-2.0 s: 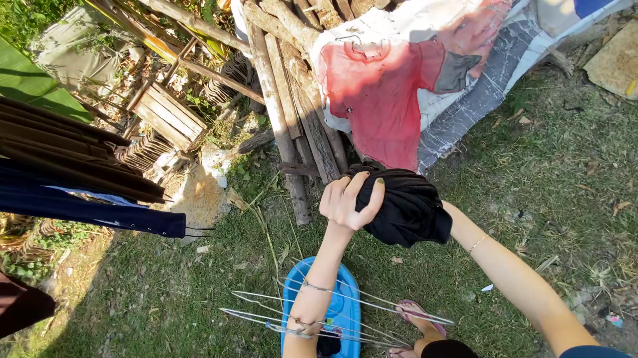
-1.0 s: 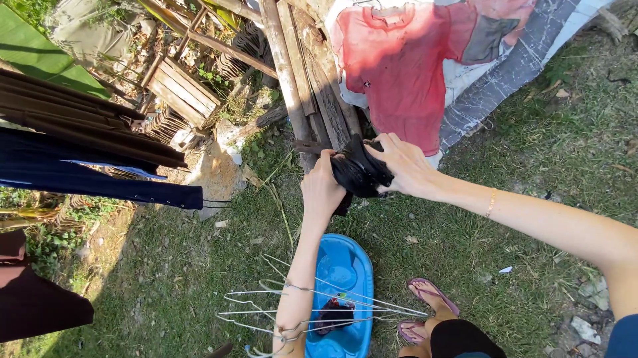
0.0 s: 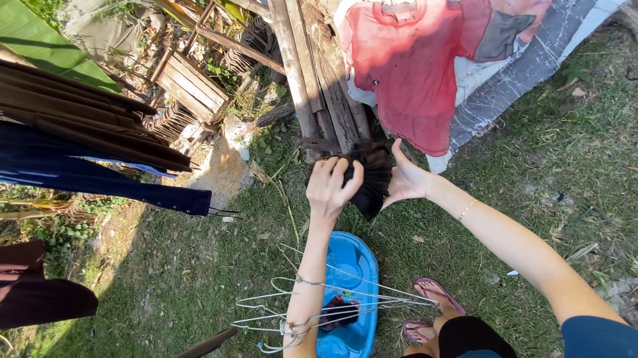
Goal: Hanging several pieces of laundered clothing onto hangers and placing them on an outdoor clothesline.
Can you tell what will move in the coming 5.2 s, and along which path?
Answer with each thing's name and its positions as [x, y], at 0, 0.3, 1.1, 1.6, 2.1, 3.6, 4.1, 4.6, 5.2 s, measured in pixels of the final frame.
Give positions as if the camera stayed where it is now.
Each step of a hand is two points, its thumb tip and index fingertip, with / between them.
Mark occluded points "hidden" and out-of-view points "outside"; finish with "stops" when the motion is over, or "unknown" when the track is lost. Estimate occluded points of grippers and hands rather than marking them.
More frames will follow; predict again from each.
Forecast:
black long-sleeved top: [367, 179] [376, 191] [369, 169] [366, 202] [359, 200] [330, 147] [330, 145] [336, 135] [331, 147]
bunch of wire hangers: [319, 306] [299, 318] [321, 319] [318, 326] [337, 321] [352, 301] [356, 301] [362, 289] [357, 298]
left hand: [344, 172]/[352, 161] [348, 188]/[357, 176] [365, 193]/[362, 180] [363, 207]/[365, 191] [363, 202]/[361, 186] [338, 161]/[324, 152] [345, 159]/[331, 152] [339, 153]/[320, 148] [329, 164]/[326, 153]
right hand: [397, 146]/[369, 174] [375, 151]/[361, 169] [367, 131]/[360, 121] [360, 140]/[360, 147] [354, 139]/[355, 145] [376, 167]/[355, 169] [363, 143]/[341, 154] [361, 143]/[359, 156] [358, 157]/[339, 163]

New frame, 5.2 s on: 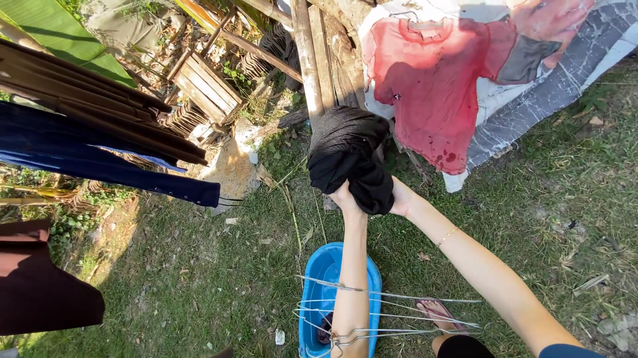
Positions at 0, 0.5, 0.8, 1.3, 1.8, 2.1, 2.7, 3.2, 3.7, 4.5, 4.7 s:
black long-sleeved top: [349, 157] [383, 166] [365, 155] [363, 157] [368, 158] [370, 152] [398, 185] [403, 214] [402, 206] [391, 222] [393, 217]
bunch of wire hangers: [369, 310] [352, 312] [356, 307] [389, 308] [378, 308] [378, 306] [327, 316] [309, 305] [300, 300] [328, 312] [332, 312]
left hand: [347, 173]/[343, 163] [367, 175]/[358, 164] [361, 165]/[351, 154] [355, 165]/[350, 160] [355, 164]/[352, 160] [364, 163]/[358, 162] [376, 188]/[366, 171] [373, 194]/[379, 188] [373, 202]/[376, 192] [387, 253]/[392, 244] [387, 244]/[392, 237]
right hand: [375, 168]/[356, 173] [373, 214]/[361, 212] [365, 210]/[365, 190] [373, 195]/[376, 186] [374, 194]/[373, 178] [378, 191]/[382, 172] [417, 165]/[402, 169] [422, 160]/[398, 188] [396, 174]/[393, 179] [393, 157]/[392, 165] [391, 152]/[391, 161]

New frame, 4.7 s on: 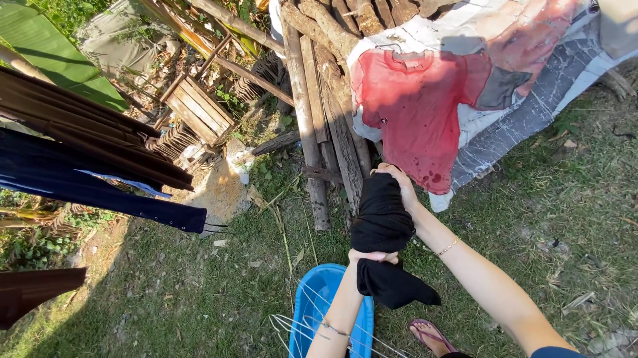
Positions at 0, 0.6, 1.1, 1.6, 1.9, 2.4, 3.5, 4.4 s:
black long-sleeved top: [384, 231] [372, 215] [375, 208] [377, 213] [387, 212] [381, 221] [371, 218] [263, 253]
bunch of wire hangers: [324, 328] [332, 341] [333, 339] [345, 330] [343, 335] [338, 335] [326, 309] outside
left hand: [378, 258]/[382, 251] [365, 234]/[365, 219] [391, 237]/[368, 207] [392, 239]/[384, 224] [394, 241]/[386, 227] [393, 239]/[390, 230] [351, 208]/[367, 212] [265, 268]/[265, 259]
right hand: [382, 168]/[382, 176] [391, 162]/[373, 173] [388, 172]/[369, 179] [390, 177]/[379, 184] [399, 166]/[371, 182] [387, 173]/[383, 174] [364, 165]/[363, 166] [297, 234]/[290, 233]

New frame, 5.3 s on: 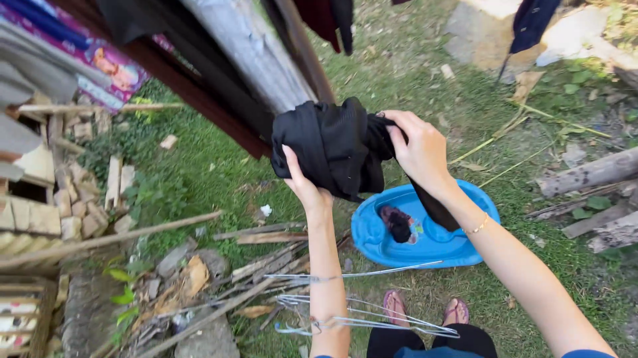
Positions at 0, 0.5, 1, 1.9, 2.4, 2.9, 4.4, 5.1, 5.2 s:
black long-sleeved top: [334, 147] [288, 152] [283, 150] [304, 168] [250, 189] [237, 167] [258, 227] [279, 238] [277, 219]
bunch of wire hangers: [344, 303] [314, 299] [307, 306] [291, 326] outside [293, 350] outside outside outside
single wire hanger: hidden hidden hidden [289, 171] [179, 206] [147, 169] [313, 221] [280, 222] [275, 211]
left hand: [286, 150]/[285, 137] [232, 151]/[246, 132] [243, 142]/[246, 135] [291, 149]/[289, 144] [253, 231]/[243, 225] [243, 222]/[234, 214] [248, 204]/[229, 194] [273, 219]/[252, 205] [273, 220]/[257, 198]
right hand: [390, 128]/[384, 117] [347, 187]/[349, 175] [296, 264]/[287, 244] [303, 119]/[311, 127] [196, 126]/[206, 131] [251, 82]/[271, 99] [284, 207]/[288, 197] [239, 186]/[239, 185] [214, 163]/[218, 161]

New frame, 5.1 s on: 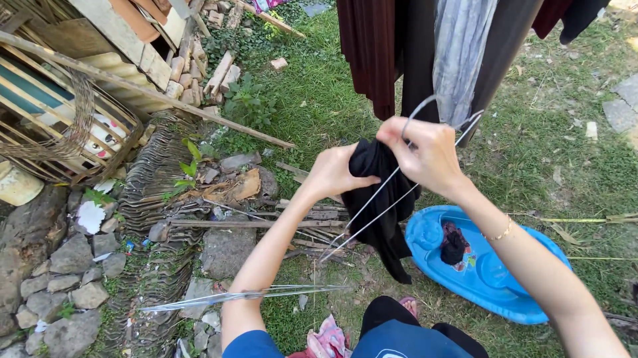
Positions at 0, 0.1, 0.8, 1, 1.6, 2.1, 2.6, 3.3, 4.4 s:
black long-sleeved top: [379, 199] [391, 181] [383, 169] [369, 174] [349, 191] [378, 196] [363, 214] [380, 208] [356, 202]
bunch of wire hangers: [244, 295] [247, 302] [244, 312] [260, 308] [233, 313] [225, 327] [222, 331] [240, 310] [251, 318]
single wire hanger: [401, 184] [409, 172] [468, 163] [474, 160] [442, 191] [407, 179] [416, 180] [441, 165] [386, 142]
left hand: [376, 180]/[362, 157] [377, 181]/[372, 153] [309, 130]/[310, 135] [300, 124]/[304, 132] [310, 126]/[298, 120] [302, 163]/[300, 155] [306, 175]/[314, 170] [350, 163]/[348, 157] [320, 148]/[314, 149]
right hand: [384, 132]/[384, 131] [384, 99]/[387, 100] [463, 81]/[467, 86] [451, 107]/[454, 109] [428, 183]/[420, 165] [449, 132]/[444, 141] [439, 135]/[441, 148] [397, 148]/[397, 146] [421, 158]/[403, 153]

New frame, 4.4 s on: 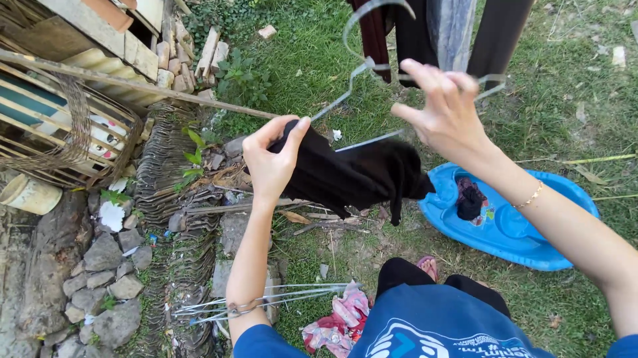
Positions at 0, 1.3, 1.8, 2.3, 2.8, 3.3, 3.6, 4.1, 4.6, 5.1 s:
black long-sleeved top: [349, 174] [352, 159] [389, 159] [366, 184] [368, 172] [514, 168] [577, 203] [552, 170] [572, 171] outside
bunch of wire hangers: [254, 301] [294, 293] [285, 290] [284, 289] [293, 288] [261, 268] [287, 220] [321, 238] [332, 211] [459, 230]
single wire hanger: [374, 104] [322, 120] [323, 184] [289, 141] [346, 128] [459, 137] [521, 128] [633, 77] [569, 77] outside
left hand: [303, 122]/[297, 123] [267, 145]/[261, 141] [274, 186]/[257, 189] [245, 161]/[239, 167] [276, 138]/[272, 153] [361, 94]/[350, 97] [523, 103]/[506, 113] [472, 93]/[462, 83] [515, 157]/[524, 143] outside
right hand: [414, 117]/[393, 114] [449, 84]/[456, 68] [342, 118]/[350, 105] [332, 143]/[319, 144] [472, 130]/[471, 118] outside outside outside outside outside

